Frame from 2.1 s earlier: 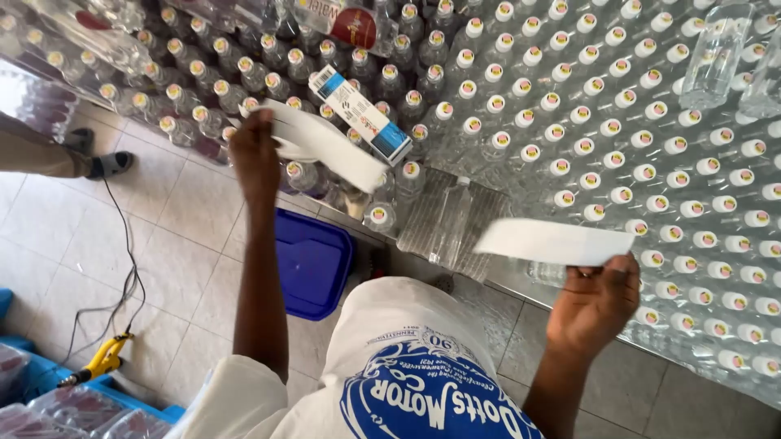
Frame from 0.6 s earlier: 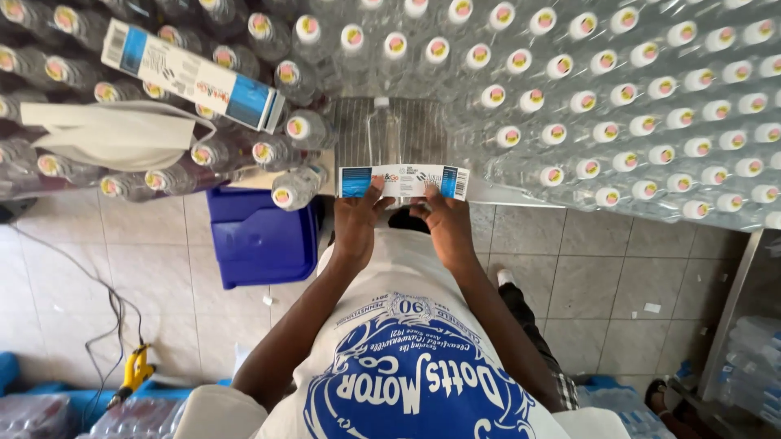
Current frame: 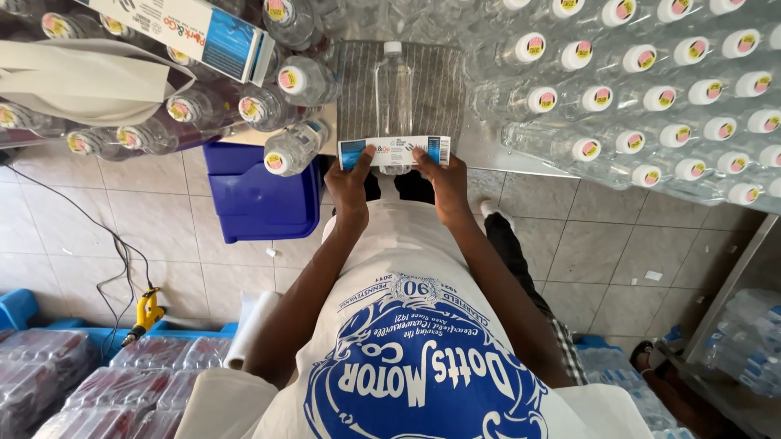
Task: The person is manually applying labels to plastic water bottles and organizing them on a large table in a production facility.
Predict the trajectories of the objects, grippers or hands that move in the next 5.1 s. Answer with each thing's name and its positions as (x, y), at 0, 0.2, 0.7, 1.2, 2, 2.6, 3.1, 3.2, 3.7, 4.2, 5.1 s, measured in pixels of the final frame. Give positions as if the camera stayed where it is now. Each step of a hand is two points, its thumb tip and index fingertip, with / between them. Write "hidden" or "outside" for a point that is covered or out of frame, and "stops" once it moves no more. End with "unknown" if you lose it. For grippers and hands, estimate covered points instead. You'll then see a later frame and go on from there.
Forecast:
clear plastic water bottle: (393, 104) (393, 104) (393, 104) (393, 104) (400, 112) (368, 124) (332, 137) (332, 142) (409, 201) (503, 157) hidden
blue and white bottle label: (394, 151) (395, 149) (394, 150) (394, 151) (403, 155) (434, 202) (391, 207) (386, 214) (278, 192) (347, 112) hidden
left hand: (374, 147)/(367, 155) (376, 142)/(370, 151) (375, 143)/(370, 149) (375, 143)/(370, 149) (388, 152)/(383, 161) (389, 121)/(339, 49) (355, 156)/(295, 86) (353, 163)/(297, 89) (408, 302)/(407, 214) (360, 171)/(374, 127) (350, 83)/(350, 58)
right hand: (413, 149)/(417, 150) (415, 147)/(418, 148) (415, 148)/(419, 148) (413, 148)/(417, 149) (409, 164)/(429, 143) (423, 243)/(498, 126) (351, 231)/(407, 164) (342, 232)/(404, 149) (349, 228)/(413, 152) (401, 194)/(480, 128) unknown

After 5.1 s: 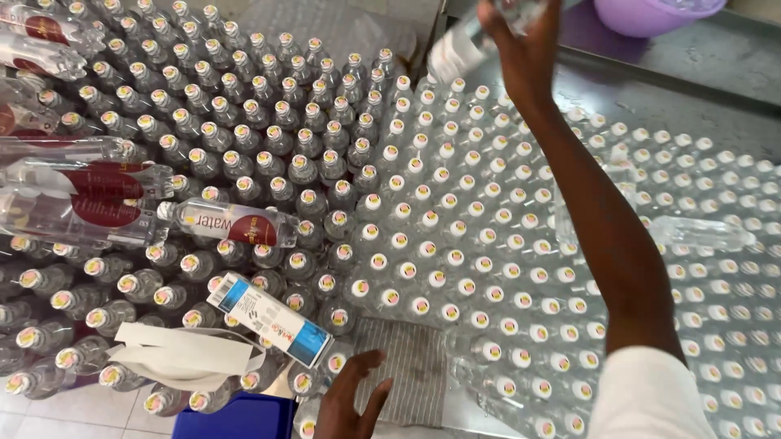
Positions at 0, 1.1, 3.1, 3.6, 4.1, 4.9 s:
clear plastic water bottle: (482, 34) (406, 68) hidden hidden hidden hidden
clear plastic water bottle: hidden hidden (381, 320) (419, 386) (395, 376) (411, 376)
blue and white bottle label: hidden hidden hidden (267, 333) (258, 334) outside
left hand: (388, 378)/(383, 355) (350, 391)/(350, 371) outside (240, 438)/(255, 420) (286, 363)/(302, 349) outside/(412, 419)
right hand: (483, 6)/outside (394, 65)/(404, 40) (373, 339)/(392, 310) (423, 380)/(456, 364) (390, 342)/(407, 326) outside/(459, 436)

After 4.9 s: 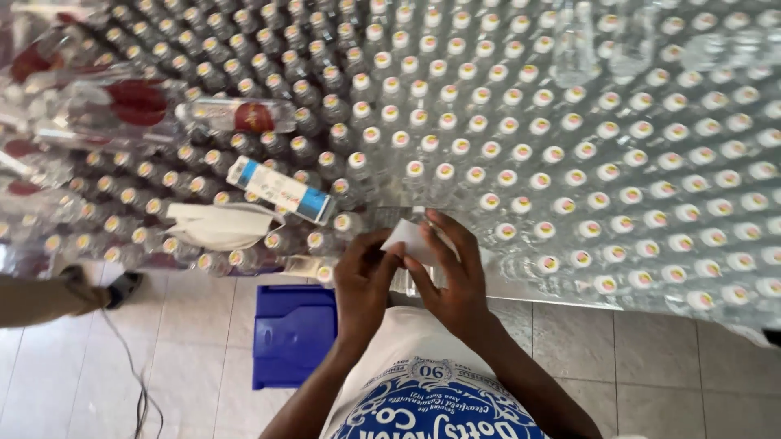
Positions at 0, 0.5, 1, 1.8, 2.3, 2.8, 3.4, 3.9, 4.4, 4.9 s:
blue and white bottle label: (409, 239) (472, 265) (476, 271) (447, 271) (429, 254) (421, 248) (498, 237) (402, 240) (416, 269) (420, 274)
white label backing strip: hidden hidden hidden hidden hidden (375, 248) (218, 216) stops
left hand: (399, 247)/(392, 232) (455, 261)/(455, 259) (452, 272)/(450, 266) (453, 259)/(449, 235) (436, 269)/(438, 244) (334, 246)/(352, 249) (165, 213)/(132, 205) (435, 288)/(429, 264) (406, 280)/(404, 285) (405, 288)/(403, 291)
right hand: (405, 258)/(422, 226) (466, 266)/(472, 251) (459, 279)/(486, 256) (470, 264)/(471, 256) (435, 266)/(432, 256) (459, 255)/(456, 250) (526, 253)/(527, 243) (429, 269)/(426, 251) (435, 289)/(431, 285) (436, 273)/(440, 276)

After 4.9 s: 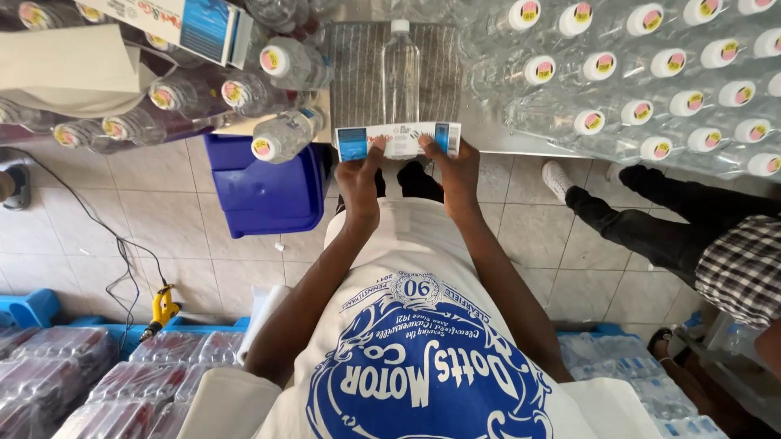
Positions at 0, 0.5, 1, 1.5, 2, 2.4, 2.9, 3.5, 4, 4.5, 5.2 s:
clear plastic water bottle: (400, 85) (400, 85) (400, 85) (400, 85) (408, 86) (358, 124) (373, 123) (458, 160) (540, 173) (463, 175) outside
blue and white bottle label: (398, 141) (399, 136) (397, 135) (398, 136) (409, 149) (410, 178) (436, 138) (354, 150) (432, 86) (402, 189) hidden
left hand: (378, 154)/(376, 156) (384, 138)/(376, 149) (385, 136)/(377, 143) (387, 136)/(377, 149) (402, 157)/(380, 155) (347, 95)/(308, 46) (376, 77)/(339, 54) (490, 207)/(474, 93) (421, 174)/(433, 141) (434, 220)/(411, 149) (390, 192)/(390, 151)
right hand: (419, 136)/(424, 137) (417, 130)/(421, 132) (416, 130)/(420, 131) (411, 132)/(416, 133) (416, 167)/(445, 137) (410, 207)/(452, 112) (390, 186)/(434, 132) (426, 204)/(467, 124) (484, 158)/(559, 120) (414, 229)/(448, 141) (328, 10)/outside

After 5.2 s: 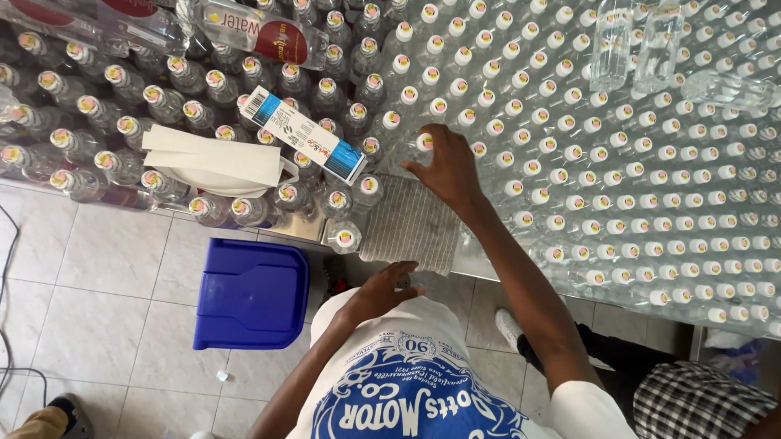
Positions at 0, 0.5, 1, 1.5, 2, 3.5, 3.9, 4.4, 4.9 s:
clear plastic water bottle: (464, 123) (457, 98) (502, 100) (433, 234) (409, 222) (422, 208) stops
blue and white bottle label: hidden hidden hidden (303, 135) (303, 135) (302, 143) (394, 185) (466, 239) (430, 217)
left hand: (417, 291)/(416, 262) (405, 285)/(401, 264) (415, 283)/(421, 267) (407, 265)/(413, 256) (401, 271)/(395, 244) (335, 171)/(338, 169) (385, 197)/(373, 183) (457, 235)/(457, 231) (413, 201)/(412, 195)
right hand: (403, 166)/(424, 133) (422, 115)/(442, 96) (516, 88)/(541, 79) (434, 205)/(437, 200) (411, 198)/(427, 189) (441, 245)/(445, 231) (445, 242)/(458, 219) (464, 244)/(469, 225) (476, 280)/(477, 260)

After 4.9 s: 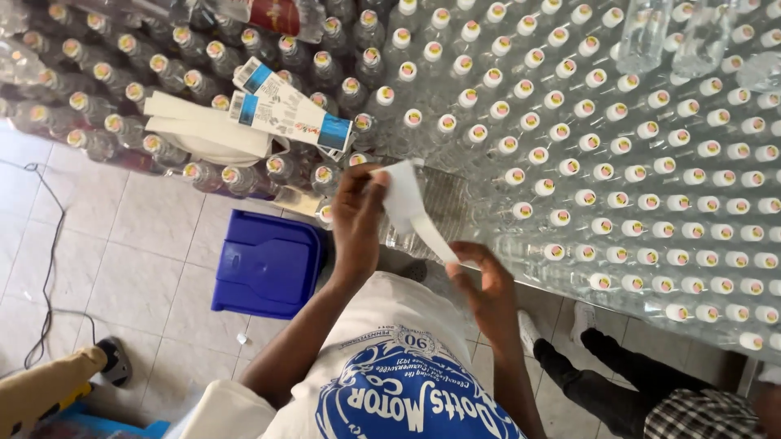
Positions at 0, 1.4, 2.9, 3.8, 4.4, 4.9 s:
clear plastic water bottle: (417, 177) (417, 177) (417, 177) (417, 177) (417, 177) (432, 201)
blue and white bottle label: (405, 198) (448, 213) (406, 225) (404, 233) (403, 232) (452, 250)
white label backing strip: (433, 239) (225, 141) (198, 126) stops
left hand: (380, 179)/(383, 173) (147, 120)/(175, 137) (393, 222)/(387, 226) (396, 221)/(387, 228) (394, 224)/(388, 228) (409, 232)/(399, 202)
right hand: (449, 267)/(453, 246) (500, 229)/(505, 224) (419, 230)/(419, 236) (415, 237)/(415, 237) (410, 243)/(415, 244) (442, 273)/(470, 238)

